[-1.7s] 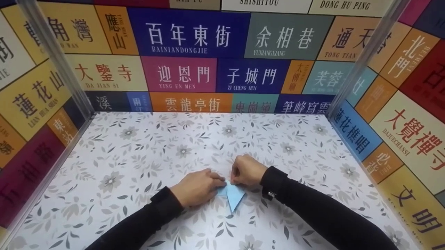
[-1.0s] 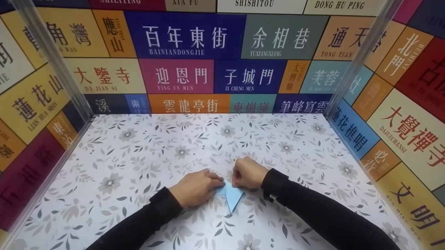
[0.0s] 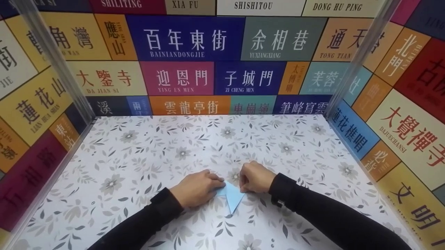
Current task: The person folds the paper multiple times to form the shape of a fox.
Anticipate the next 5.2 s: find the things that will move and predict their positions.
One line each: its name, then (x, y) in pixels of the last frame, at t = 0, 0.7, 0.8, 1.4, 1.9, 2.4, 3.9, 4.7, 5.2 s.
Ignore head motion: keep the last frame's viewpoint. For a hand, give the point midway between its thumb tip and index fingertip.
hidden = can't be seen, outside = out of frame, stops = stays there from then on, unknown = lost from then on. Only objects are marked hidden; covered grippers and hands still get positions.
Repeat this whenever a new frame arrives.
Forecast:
left hand: (226, 184) (225, 185) (225, 185) (225, 185) (225, 184) (222, 184) (208, 178) stops
right hand: (246, 186) (248, 186) (248, 186) (247, 185) (237, 183) (235, 182) stops

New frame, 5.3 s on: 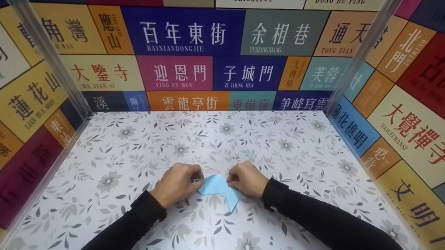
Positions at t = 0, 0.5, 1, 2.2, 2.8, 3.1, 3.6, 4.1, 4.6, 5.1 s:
light blue origami paper: (220, 188) (223, 189) (225, 190) (226, 193) stops
left hand: (208, 178) (212, 183) (216, 188) (225, 195) stops

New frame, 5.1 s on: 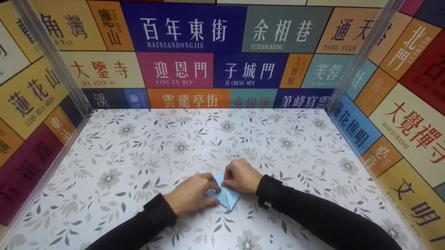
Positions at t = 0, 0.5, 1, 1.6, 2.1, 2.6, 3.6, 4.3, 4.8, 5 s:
left hand: (224, 192) (218, 173) (223, 169) (221, 171) (219, 174) (217, 176) (212, 181) (207, 187) (210, 184) (214, 182)

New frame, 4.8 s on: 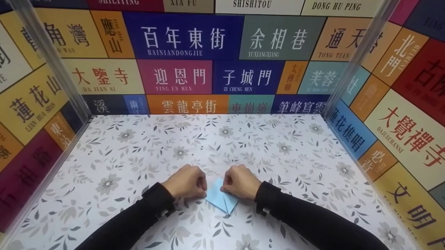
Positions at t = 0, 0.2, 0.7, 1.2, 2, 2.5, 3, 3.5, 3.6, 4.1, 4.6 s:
light blue origami paper: (221, 196) (222, 196) (223, 197) (224, 196) (224, 197) (223, 196) (218, 183) (217, 166) (217, 164) (215, 151) (216, 161)
left hand: (209, 189) (213, 186) (217, 187) (216, 188) (216, 189) (216, 186) (212, 176) (208, 161) (207, 159) (204, 147) (209, 156)
right hand: (227, 184) (227, 185) (233, 183) (235, 184) (237, 186) (237, 187) (238, 179) (245, 174) (245, 173) (247, 168) (249, 167)

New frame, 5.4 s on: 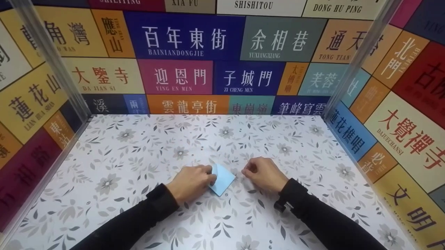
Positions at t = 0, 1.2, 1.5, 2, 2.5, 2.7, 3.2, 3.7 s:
left hand: (216, 180) (216, 187) (217, 187) (217, 190) (209, 189) (210, 190) (213, 189) (213, 185)
right hand: (248, 169) (236, 180) (231, 182) (229, 183) (235, 180) (235, 180) (236, 179) (236, 175)

